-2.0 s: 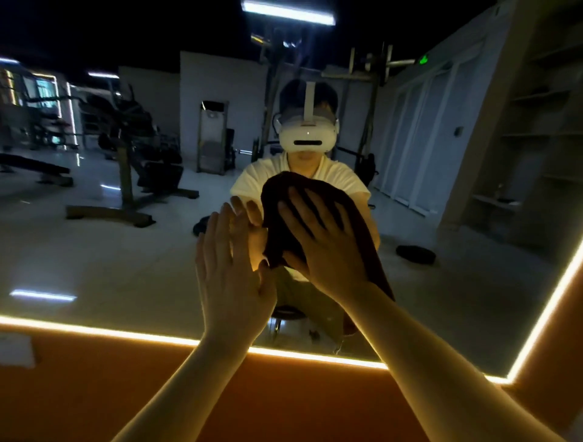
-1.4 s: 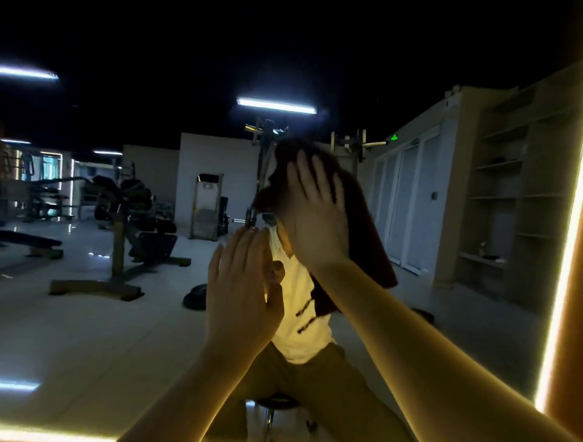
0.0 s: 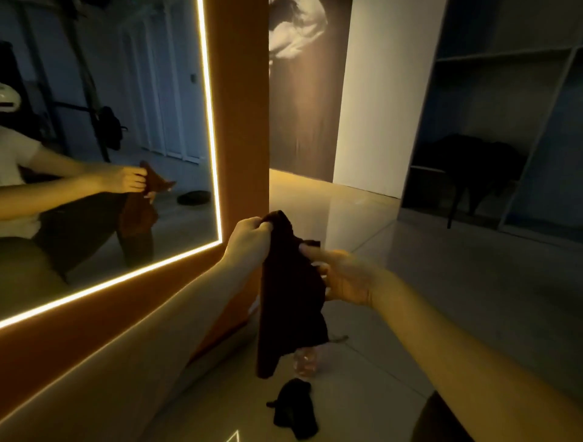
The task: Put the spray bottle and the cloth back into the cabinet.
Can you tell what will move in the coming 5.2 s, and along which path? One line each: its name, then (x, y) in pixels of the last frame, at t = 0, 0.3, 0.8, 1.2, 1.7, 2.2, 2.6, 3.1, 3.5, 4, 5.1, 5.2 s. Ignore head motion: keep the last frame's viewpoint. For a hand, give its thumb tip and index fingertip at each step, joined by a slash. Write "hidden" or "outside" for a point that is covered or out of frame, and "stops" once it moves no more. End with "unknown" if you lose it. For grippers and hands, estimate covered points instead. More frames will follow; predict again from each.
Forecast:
dark red cloth: (290, 292) (311, 325) (316, 342) (323, 361) (345, 358) (341, 338) (374, 318) outside outside outside outside outside
black cloth: (294, 408) (294, 408) (294, 408) (294, 408) (294, 408) (300, 411) (295, 340) (485, 104) outside outside outside outside
clear spray bottle with red and white trigger: (306, 363) (306, 363) (306, 363) (306, 363) (306, 363) (303, 353) (336, 327) (527, 152) outside outside outside outside
left hand: (270, 223)/(281, 231) (294, 285)/(286, 295) (298, 302)/(301, 302) (307, 350)/(311, 347) (296, 364)/(292, 359) (297, 412)/(297, 402) (298, 344)/(298, 327) (500, 109)/(481, 120) outside outside outside outside
right hand: (300, 251)/(296, 265) (324, 296)/(311, 287) (346, 314)/(327, 310) (326, 360)/(328, 357) (341, 342)/(335, 344) (303, 336)/(309, 336) (348, 329)/(343, 318) (552, 134)/(539, 121) outside outside outside outside

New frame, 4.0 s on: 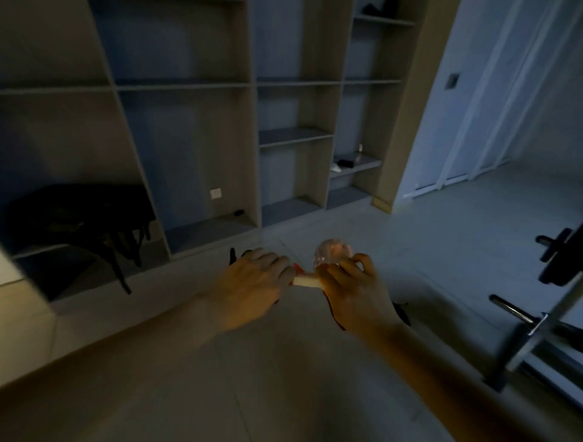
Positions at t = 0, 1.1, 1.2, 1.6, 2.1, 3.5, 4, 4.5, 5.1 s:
dark red cloth: (397, 314) (379, 164) (374, 157) (360, 134) (362, 113) (363, 71) (359, 69) (340, 73) (308, 65)
black cloth: (242, 258) (344, 149) (341, 144) (329, 107) hidden (334, 70) (325, 72) (321, 80) (322, 79)
clear spray bottle with red and white trigger: (330, 260) (376, 139) (373, 134) (363, 114) (364, 96) (356, 69) stops
left hand: (282, 282)/(290, 273) (356, 136)/(353, 139) (351, 131)/(351, 136) (337, 123)/(342, 116) (347, 100)/(347, 101) (338, 57)/(337, 62) (327, 63)/(326, 64) (320, 72)/(320, 70) (307, 57)/(304, 58)
right hand: (328, 282)/(322, 274) (375, 142)/(371, 142) (373, 140)/(369, 137) (361, 122)/(358, 116) (361, 101)/(359, 99) (358, 54)/(359, 59) (357, 51)/(361, 55) (332, 57)/(332, 61) (311, 59)/(307, 53)

